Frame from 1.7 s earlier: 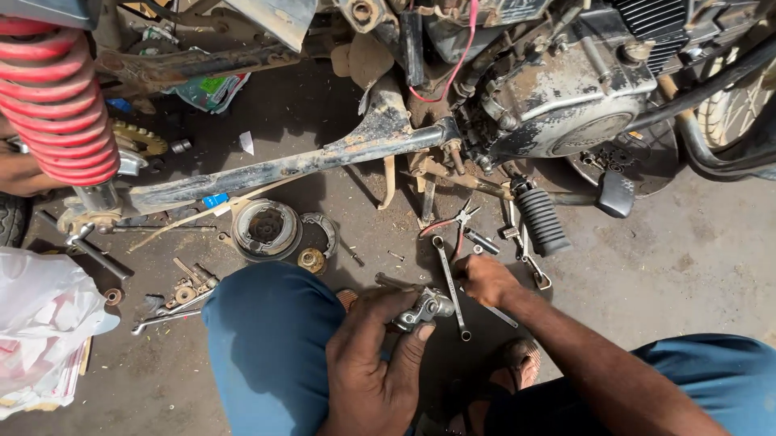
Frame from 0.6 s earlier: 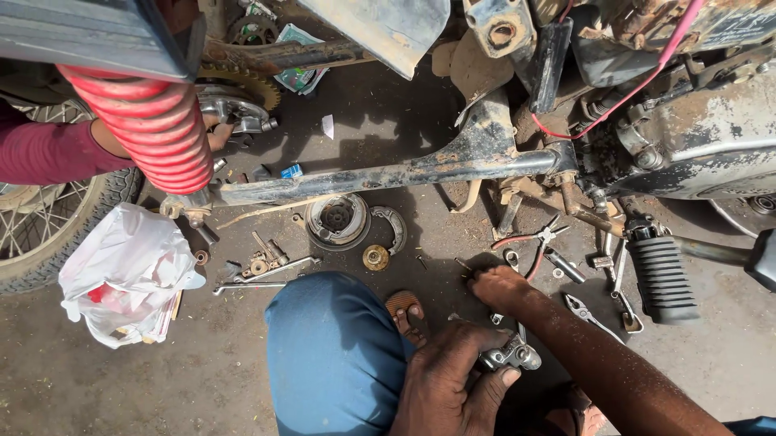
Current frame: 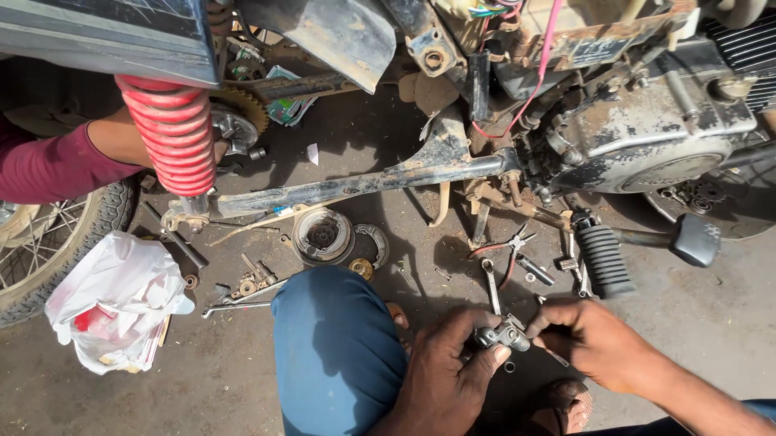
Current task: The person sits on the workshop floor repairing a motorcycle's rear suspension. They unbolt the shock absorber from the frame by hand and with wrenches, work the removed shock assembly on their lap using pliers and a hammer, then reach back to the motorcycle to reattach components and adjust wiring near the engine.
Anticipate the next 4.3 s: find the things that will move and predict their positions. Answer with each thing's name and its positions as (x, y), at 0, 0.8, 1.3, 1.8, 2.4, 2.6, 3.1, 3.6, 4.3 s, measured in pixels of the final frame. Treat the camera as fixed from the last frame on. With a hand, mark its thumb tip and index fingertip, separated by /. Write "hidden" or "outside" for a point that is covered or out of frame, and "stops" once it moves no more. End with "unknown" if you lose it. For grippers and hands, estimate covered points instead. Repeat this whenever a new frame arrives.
small metal clamp joint: (501, 337) (506, 352) (516, 358) (505, 344) (500, 330) (481, 327) (496, 326) (510, 318) (521, 331)
silver combination pliers: hidden hidden hidden hidden hidden (580, 335) (557, 315) (556, 376) (694, 407)
left hand: (504, 351)/(498, 327) (559, 393)/(551, 370) (556, 397)/(554, 373) (547, 384)/(539, 366) (539, 364)/(533, 349) (519, 354)/(511, 330) (512, 335)/(504, 313) (533, 345)/(525, 327) (559, 391)/(547, 370)
right hand: (541, 343)/(529, 334) (566, 371)/(564, 370) (569, 379)/(565, 378) (555, 381)/(551, 370) (566, 362)/(561, 348) (585, 339)/(577, 336) (562, 327)/(567, 324) (556, 406)/(542, 363) outside/(768, 422)

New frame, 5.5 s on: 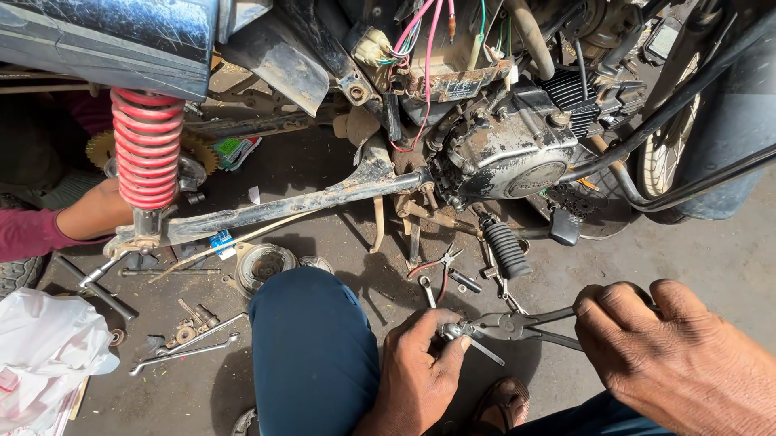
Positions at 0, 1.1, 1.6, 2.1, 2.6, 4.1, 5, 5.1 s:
small metal clamp joint: (456, 329) (425, 342) stops
silver combination pliers: (531, 326) (507, 355) stops
metal kick-start lever: hidden (552, 259) (521, 223) (512, 208) (502, 203) (509, 165) stops
left hand: (466, 338)/(458, 323) (469, 277)/(467, 251) (468, 238)/(464, 225) (464, 236)/(464, 227) (459, 235)/(458, 225) (387, 315)/(378, 310) (345, 314)/(333, 301) (353, 313)/(337, 297)
right hand: (617, 367)/(620, 318) (586, 255)/(602, 262) (532, 232)/(567, 204) (520, 209)/(540, 181) (511, 202)/(540, 177) (536, 262)/(540, 232) (532, 249)/(542, 233) (530, 249)/(540, 239)

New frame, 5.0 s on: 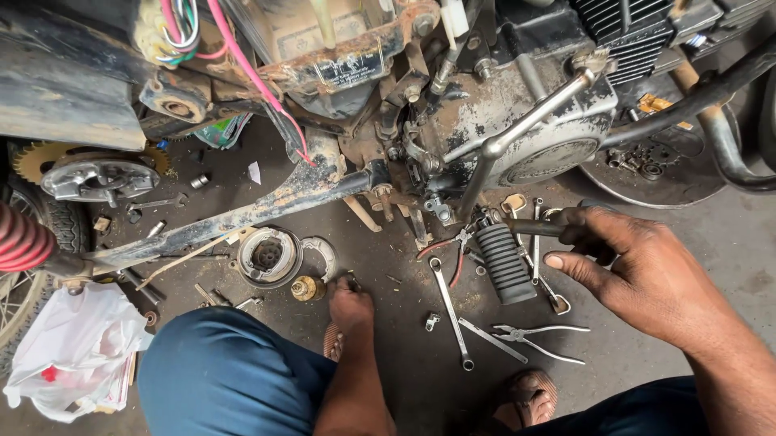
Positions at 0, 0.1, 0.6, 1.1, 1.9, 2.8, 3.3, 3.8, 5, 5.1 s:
metal kick-start lever: (493, 148) (493, 148) (493, 148) (493, 148) (499, 147) (514, 137) (512, 141) (513, 144) (518, 149) (529, 143)
left hand: (359, 293)/(346, 280) (365, 294)/(347, 279) (444, 250)/(442, 238) (441, 212)/(445, 200) (450, 210)/(445, 203) (451, 218)/(449, 206) (451, 215)/(446, 210) (457, 212)/(447, 211) (458, 216)/(450, 210) (448, 218)/(449, 207)
right hand: (541, 263)/(566, 232) (540, 261)/(564, 238) (550, 278)/(575, 241) (570, 291)/(586, 238) (477, 246)/(477, 219) (477, 235)/(477, 214) (474, 239)/(482, 222) (476, 242)/(484, 225) (506, 241)/(520, 225) (499, 246)/(509, 233)

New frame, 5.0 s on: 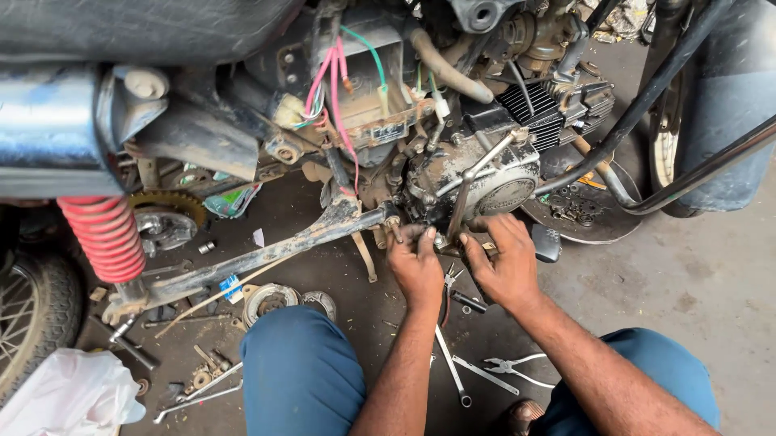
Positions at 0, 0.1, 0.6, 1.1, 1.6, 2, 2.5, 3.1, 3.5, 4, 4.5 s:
metal kick-start lever: (467, 179) (474, 173) (491, 164) (495, 164) (483, 152) (483, 154) (467, 166) (491, 164) (486, 170) (481, 174) (457, 183)
left hand: (431, 232)/(425, 229) (424, 234)/(425, 226) (418, 248)/(418, 242) (415, 248)/(414, 243) (403, 243)/(404, 239) (393, 238)/(396, 235) (412, 233)/(417, 222) (444, 232)/(434, 224) (448, 234)/(434, 233) (441, 238)/(439, 233) (438, 234)/(429, 234)
right hand: (466, 238)/(474, 226) (462, 239)/(467, 229) (435, 224)/(441, 220) (430, 219)/(444, 222) (425, 223)/(431, 221) (420, 223)/(425, 220) (426, 248)/(434, 242) (460, 251)/(465, 238) stops

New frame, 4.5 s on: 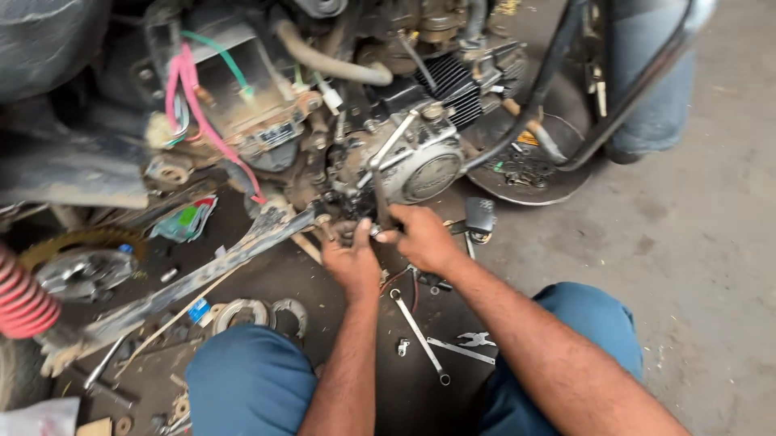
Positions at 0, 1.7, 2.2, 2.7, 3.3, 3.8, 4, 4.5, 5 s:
metal kick-start lever: (376, 167) hidden hidden (332, 162) (331, 188) (324, 233) (314, 255) (359, 195) (377, 167)
round metal parts pan: (530, 160) (530, 160) (530, 160) (530, 160) (530, 160) (520, 157) (519, 191) (502, 194) (464, 227)
right hand: (378, 239)/(385, 221) (539, 194)/(552, 181) (495, 198)/(511, 192) (502, 200)/(524, 191) (536, 231)/(548, 224) (515, 220)/(515, 215) (522, 257)/(519, 249) (515, 227)/(533, 223) (349, 250)/(346, 242)

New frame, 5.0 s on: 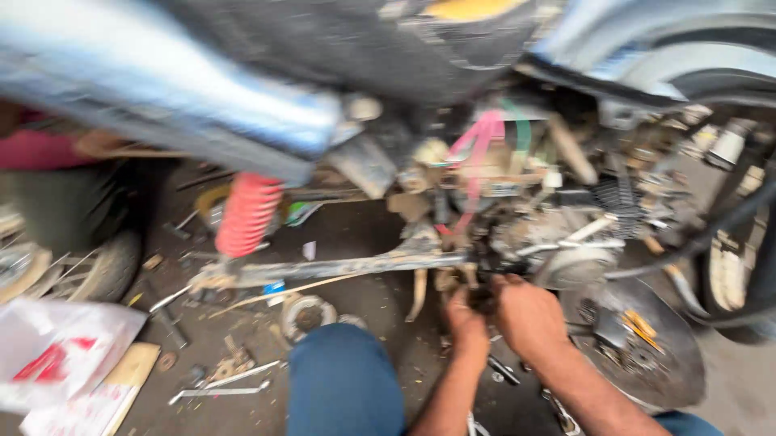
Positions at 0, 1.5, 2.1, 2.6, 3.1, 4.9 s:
metal kick-start lever: (565, 243) (561, 287) (522, 286) (564, 229) (561, 237) (628, 269)
left hand: (485, 291)/(487, 282) (486, 289)/(494, 277) (484, 288)/(491, 278) (501, 283)/(498, 278) (499, 287)/(498, 280) (395, 362)/(389, 353)
right hand: (505, 303)/(503, 293) (564, 344)/(580, 298) (541, 361)/(583, 334) (630, 252)/(658, 230) (639, 325)/(645, 322) (670, 343)/(659, 344)

